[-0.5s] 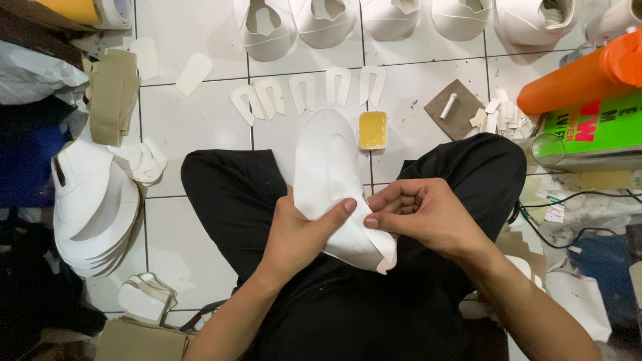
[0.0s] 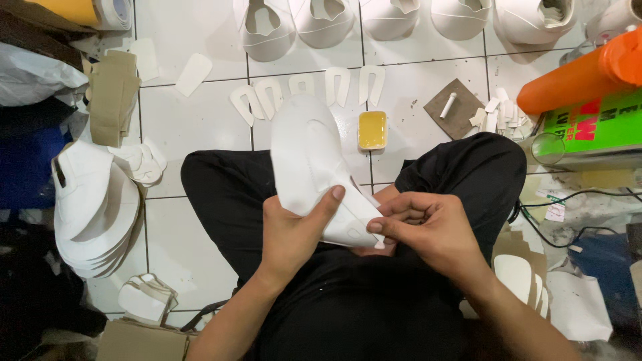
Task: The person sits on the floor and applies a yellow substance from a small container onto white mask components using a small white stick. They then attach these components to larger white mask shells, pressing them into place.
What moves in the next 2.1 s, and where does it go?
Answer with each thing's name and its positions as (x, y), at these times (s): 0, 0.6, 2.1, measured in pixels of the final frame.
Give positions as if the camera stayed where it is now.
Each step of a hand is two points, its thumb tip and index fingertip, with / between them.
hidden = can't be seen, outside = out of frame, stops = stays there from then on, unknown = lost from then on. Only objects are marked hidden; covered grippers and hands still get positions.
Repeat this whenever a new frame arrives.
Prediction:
white mask shell: (317, 172) (314, 171) (357, 187)
left hand: (350, 195)/(331, 203) (344, 189)/(327, 198) (349, 227)/(341, 187)
right hand: (372, 232)/(377, 219) (385, 214)/(376, 226) (387, 214)/(390, 184)

